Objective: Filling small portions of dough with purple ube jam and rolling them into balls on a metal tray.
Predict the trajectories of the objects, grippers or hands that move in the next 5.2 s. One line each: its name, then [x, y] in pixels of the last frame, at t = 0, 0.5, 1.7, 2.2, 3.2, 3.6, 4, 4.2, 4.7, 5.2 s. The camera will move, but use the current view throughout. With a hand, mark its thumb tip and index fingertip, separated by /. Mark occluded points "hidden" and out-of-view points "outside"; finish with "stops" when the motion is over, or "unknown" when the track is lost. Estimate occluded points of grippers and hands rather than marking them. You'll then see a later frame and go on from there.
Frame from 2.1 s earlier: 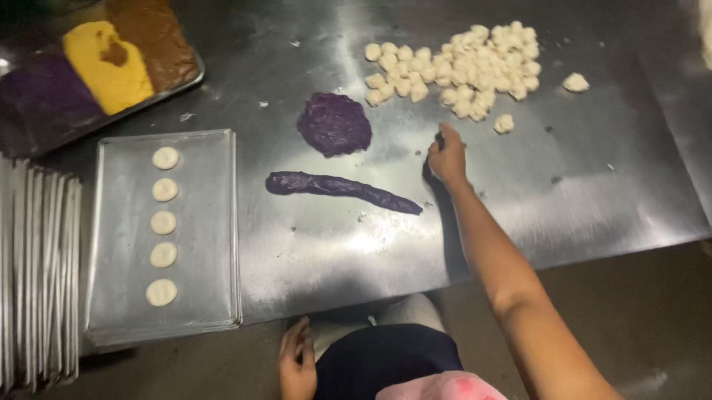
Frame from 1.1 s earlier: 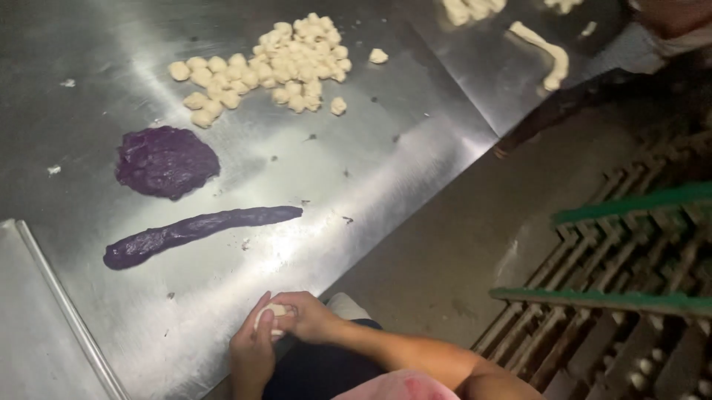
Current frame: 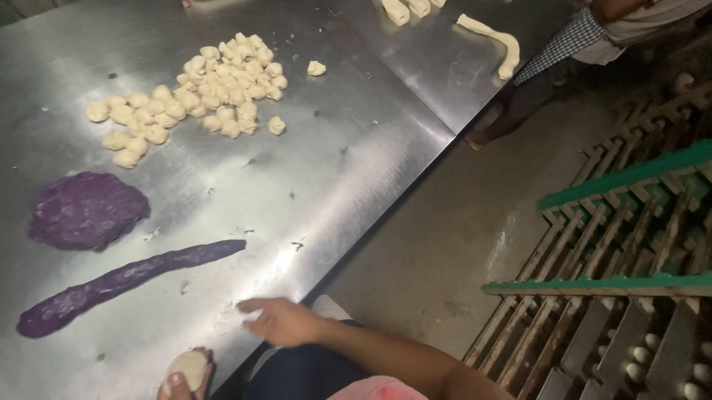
small white dough piece: [187, 370] [198, 390] [202, 372] [210, 310] [231, 301] [238, 298] [237, 301] [240, 300] [252, 291] [240, 298]
small dab of purple ube jam: hidden hidden [248, 210] [215, 306] [231, 301] [236, 299] [236, 301] hidden hidden hidden
left hand: [170, 366]/[184, 353] [215, 370]/[223, 363] [195, 369]/[197, 353] [205, 317]/[209, 292] [227, 313]/[214, 287] [231, 310]/[212, 298] [242, 310]/[226, 292] [233, 310]/[215, 297] [245, 294]/[242, 294] [239, 298]/[237, 301]
right hand: [249, 321]/[241, 306] [295, 258]/[290, 243] [243, 222]/[236, 218] [217, 315]/[202, 300] [227, 309]/[219, 291] [248, 298]/[237, 284] [249, 290]/[238, 281] [244, 314]/[230, 293] [248, 289]/[238, 285] [249, 296]/[240, 291]

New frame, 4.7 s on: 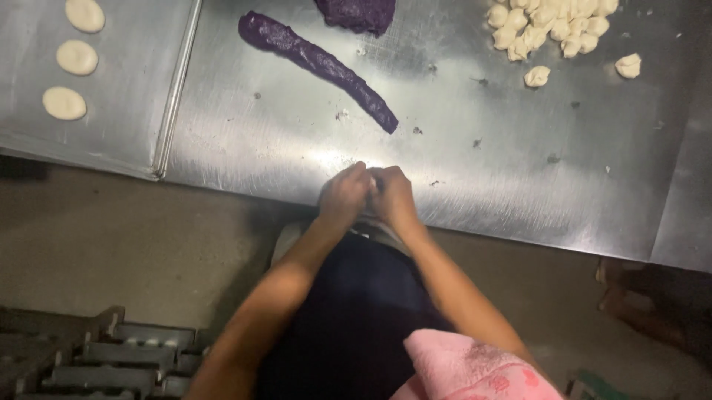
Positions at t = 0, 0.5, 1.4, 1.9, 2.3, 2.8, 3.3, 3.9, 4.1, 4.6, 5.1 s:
small white dough piece: [372, 182] [360, 176] [368, 155] [328, 123] outside outside outside stops
small white dough piece: [536, 76] [536, 76] [536, 76] [536, 76] [536, 76] [536, 76] [536, 76] [536, 76] [536, 76] [482, 96] [312, 122]
left hand: [368, 179]/[365, 176] [360, 175]/[356, 176] [363, 173]/[349, 155] [239, 152]/[239, 135] [110, 197]/[121, 190] [155, 252]/[157, 244] [150, 217]/[156, 216] [220, 211]/[226, 211] [232, 228]/[235, 223] [328, 164]/[331, 154] [312, 115]/[311, 109]
right hand: [371, 178]/[369, 166] [365, 182]/[365, 172] [383, 138]/[382, 137] [321, 117]/[326, 112] outside outside outside [500, 118]/[510, 112] [547, 68]/[564, 70] [475, 96]/[489, 89] [316, 125]/[320, 116]

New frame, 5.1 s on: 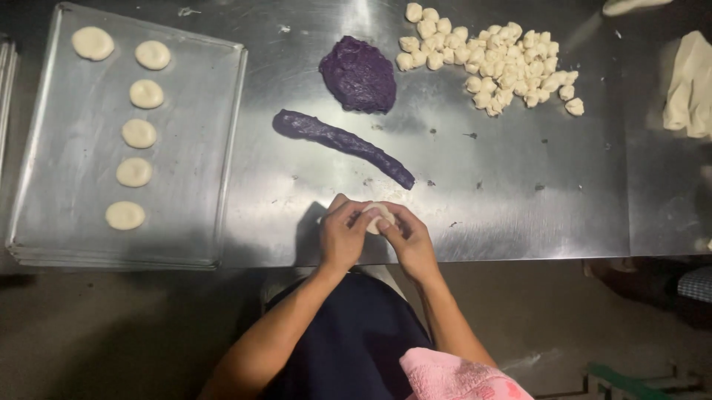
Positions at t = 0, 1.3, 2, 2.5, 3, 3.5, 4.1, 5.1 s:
small white dough piece: [377, 217] [355, 278] [350, 262] [330, 264] [397, 251] [437, 237] [406, 233] [365, 219]
small dab of purple ube jam: hidden [444, 182] [368, 273] [327, 278] [393, 259] [455, 243] hidden hidden
left hand: [374, 210]/[370, 205] [362, 276]/[360, 264] [346, 264]/[359, 243] [324, 284]/[329, 254] [394, 261]/[403, 234] [447, 239]/[442, 220] [419, 239]/[422, 227] [365, 223]/[368, 219]
right hand: [380, 217]/[377, 208] [439, 186]/[446, 172] [369, 282]/[367, 265] [339, 296]/[331, 284] [404, 258]/[413, 250] [468, 250]/[469, 235] [429, 237]/[431, 230] [379, 225]/[375, 212]

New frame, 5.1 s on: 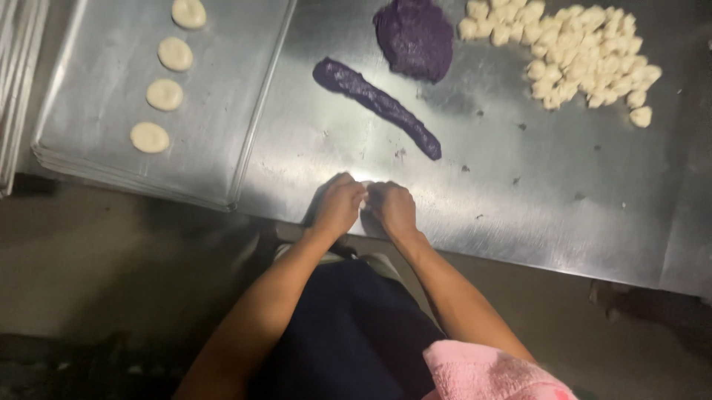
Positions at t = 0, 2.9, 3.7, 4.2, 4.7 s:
small white dough piece: [366, 194] [300, 5] stops
small white dough piece: [468, 29] [468, 29] [538, 8] [451, 152] [393, 210]
right hand: [375, 201]/[374, 187] [458, 43]/[469, 27] [532, 25]/[535, 20] [481, 158]/[472, 144] [403, 215]/[400, 207]

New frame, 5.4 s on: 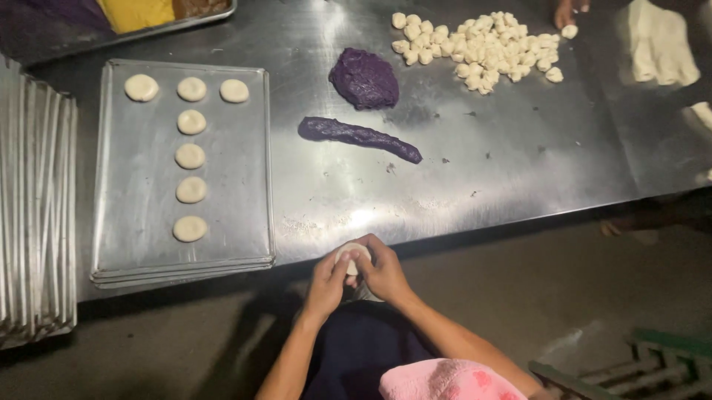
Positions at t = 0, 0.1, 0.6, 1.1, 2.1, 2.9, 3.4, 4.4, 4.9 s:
small white dough piece: [353, 258] [354, 252] [361, 266] [386, 264] [333, 227] [347, 218] [371, 216] [348, 214] [344, 215]
small dab of purple ube jam: hidden hidden [430, 161] [446, 162] [339, 230] [358, 221] [369, 216] hidden hidden
left hand: [345, 253]/[357, 247] [347, 251]/[356, 244] [341, 267]/[345, 259] [368, 268]/[365, 255] [333, 230]/[333, 210] [339, 214]/[343, 197] [365, 223]/[367, 205] [346, 225]/[347, 214] [339, 217]/[342, 212]
right hand: [351, 249]/[350, 248] [358, 242]/[355, 244] [420, 169]/[431, 156] [441, 163]/[439, 160] [341, 233]/[335, 221] [348, 215]/[356, 201] [381, 224]/[382, 214] [359, 225]/[350, 210] [352, 219]/[350, 216]

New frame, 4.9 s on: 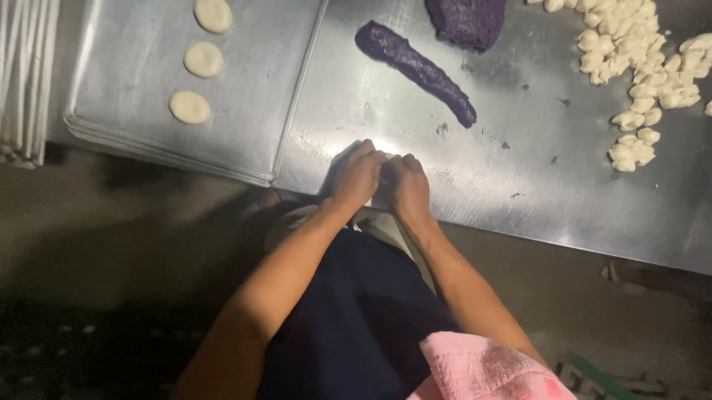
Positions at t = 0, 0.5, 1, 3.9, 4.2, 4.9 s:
small white dough piece: [385, 167] [376, 159] [388, 170] outside stops
small white dough piece: [538, 5] [538, 5] [538, 5] outside [543, 73] [402, 203]
left hand: [379, 165]/[384, 162] [363, 172]/[366, 155] [392, 190]/[389, 178] unknown
right hand: [390, 174]/[390, 169] [381, 122]/[390, 96] [409, 162]/[393, 161] outside [563, 71]/[559, 70] [390, 214]/[402, 198]

